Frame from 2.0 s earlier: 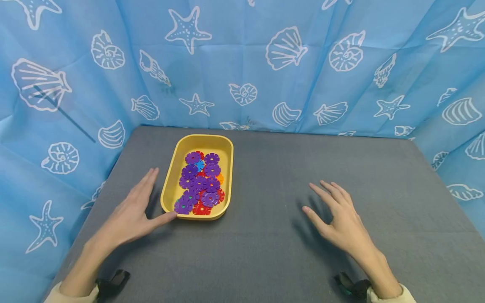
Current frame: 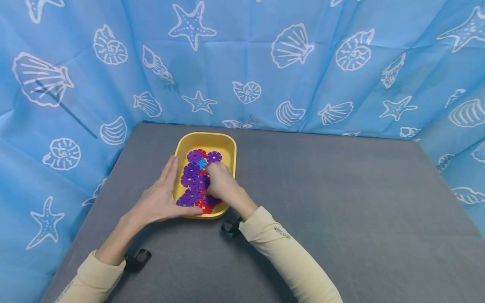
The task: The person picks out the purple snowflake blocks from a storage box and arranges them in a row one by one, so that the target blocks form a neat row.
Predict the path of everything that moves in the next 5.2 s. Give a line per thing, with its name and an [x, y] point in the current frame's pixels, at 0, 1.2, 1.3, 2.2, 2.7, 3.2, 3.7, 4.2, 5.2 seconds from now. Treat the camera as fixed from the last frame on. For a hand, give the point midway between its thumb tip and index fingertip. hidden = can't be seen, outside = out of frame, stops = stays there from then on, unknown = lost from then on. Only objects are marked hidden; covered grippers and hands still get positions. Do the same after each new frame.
purple snowflake block: [203, 182] [202, 185] [201, 185] [197, 185] [204, 174] [223, 169] [245, 166] [254, 169] [246, 176]
right hand: [208, 185] [205, 190] [203, 192] [198, 188] [204, 175] [224, 170] [245, 166] [254, 169] [246, 177]

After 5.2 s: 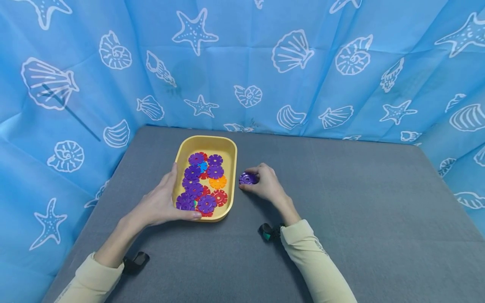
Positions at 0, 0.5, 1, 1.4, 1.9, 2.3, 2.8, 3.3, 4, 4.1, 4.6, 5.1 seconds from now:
right hand: [247, 179] [247, 179] [242, 167] [234, 168] [200, 183] [197, 195] [202, 203] [202, 207] stops

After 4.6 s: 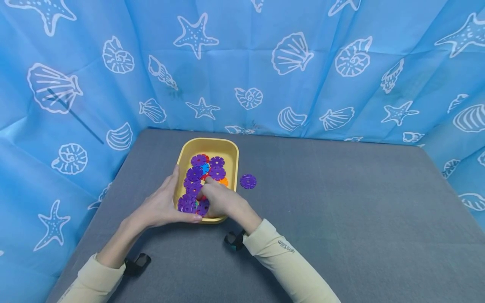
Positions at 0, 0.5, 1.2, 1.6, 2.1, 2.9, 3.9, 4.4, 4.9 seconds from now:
purple snowflake block: [202, 207] [203, 207] [202, 205] [200, 196] [222, 174] [258, 173] [264, 179] stops
right hand: [204, 210] [204, 209] [202, 209] [198, 198] [221, 175] [257, 174] [265, 179] stops

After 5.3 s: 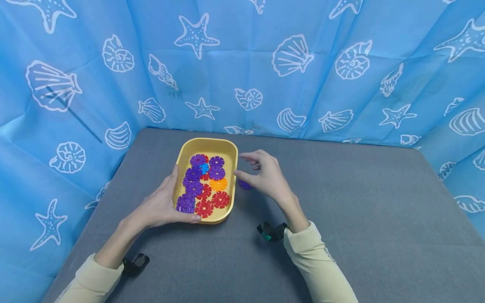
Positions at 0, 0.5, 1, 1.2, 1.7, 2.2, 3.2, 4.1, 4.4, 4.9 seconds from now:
purple snowflake block: [185, 205] [185, 205] [185, 205] [186, 205] [186, 207] [187, 206] [188, 198] [212, 179] [231, 173] [262, 173]
right hand: [242, 166] [195, 188] [189, 202] [185, 208] [186, 209] [189, 209] [189, 199] [214, 180] [233, 174] [265, 174]

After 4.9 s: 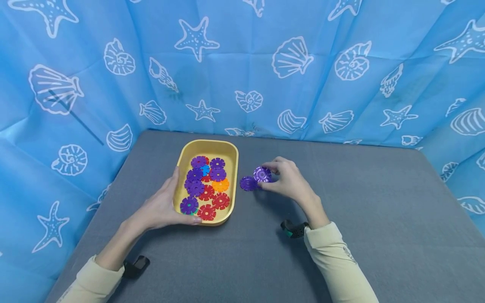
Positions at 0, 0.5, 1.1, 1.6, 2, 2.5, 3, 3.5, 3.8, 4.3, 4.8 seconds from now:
purple snowflake block: [262, 175] [278, 179] [281, 182] stops
right hand: [265, 176] [282, 180] [285, 183] [284, 183] [283, 182] [274, 173] [239, 171] [200, 184] [188, 193] [189, 206] [188, 208]

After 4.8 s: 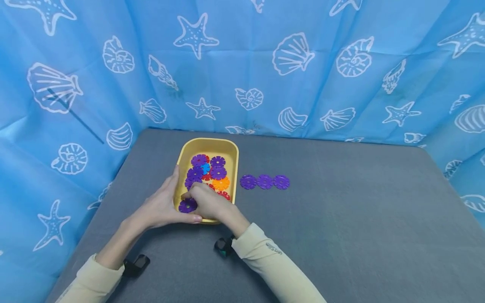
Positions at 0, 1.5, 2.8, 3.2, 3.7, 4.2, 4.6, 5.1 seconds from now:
purple snowflake block: [188, 205] [188, 199] [212, 186] [229, 180] [254, 177] [279, 179] [296, 178] [300, 181]
right hand: [188, 207] [187, 201] [212, 187] [228, 181] [253, 178] [279, 179] [296, 178] [301, 181]

